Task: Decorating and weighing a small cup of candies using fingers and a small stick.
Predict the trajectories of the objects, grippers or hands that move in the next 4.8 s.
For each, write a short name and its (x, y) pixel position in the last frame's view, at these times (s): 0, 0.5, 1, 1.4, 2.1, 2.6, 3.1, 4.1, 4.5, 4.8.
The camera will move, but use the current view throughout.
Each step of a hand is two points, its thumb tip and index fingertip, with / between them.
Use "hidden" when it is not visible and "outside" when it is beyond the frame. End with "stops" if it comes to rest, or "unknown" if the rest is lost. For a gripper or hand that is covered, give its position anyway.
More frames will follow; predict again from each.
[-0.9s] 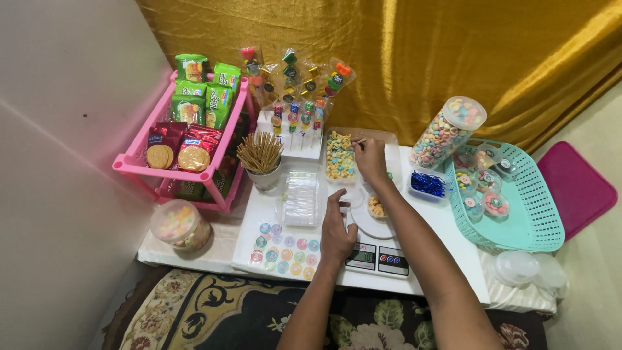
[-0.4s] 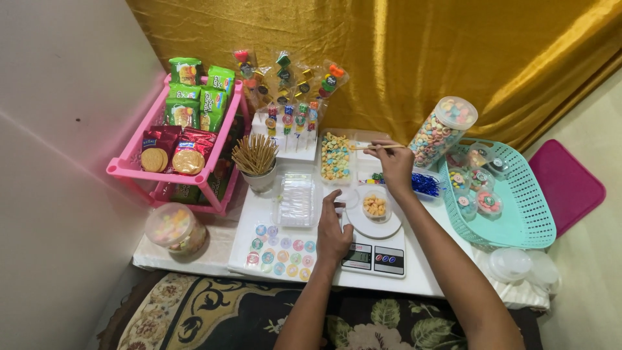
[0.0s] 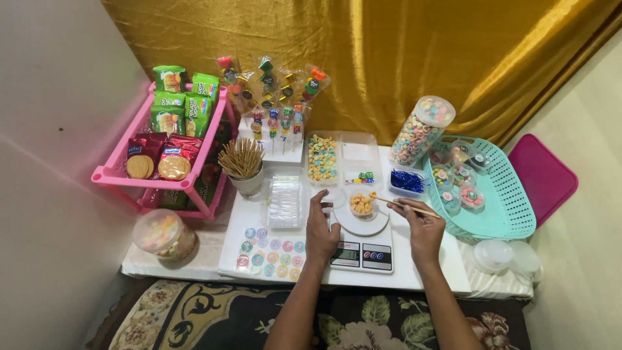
small wooden chopstick-like sticks: (404, 206) (403, 214) (379, 170) (350, 140) (346, 136) (345, 139) (360, 139) (342, 138) (344, 140) (364, 149)
right hand: (404, 205)/(398, 201) (395, 210)/(385, 209) (372, 169)/(367, 168) (345, 141)/(341, 140) (341, 136)/(339, 134) (339, 142)/(337, 138) (354, 141)/(349, 136) (337, 143)/(331, 139) (339, 142)/(334, 140) (367, 150)/(361, 147)

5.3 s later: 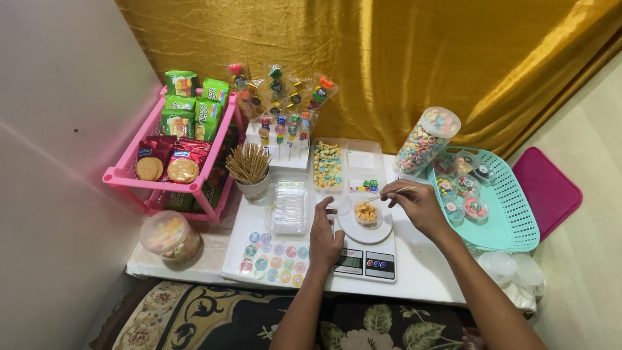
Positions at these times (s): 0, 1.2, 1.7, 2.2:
small wooden chopstick-like sticks: (383, 195) (346, 139) (347, 143) (347, 148)
right hand: (389, 193)/(382, 196) (339, 141)/(338, 142) (340, 144)/(339, 144) (341, 151)/(339, 150)

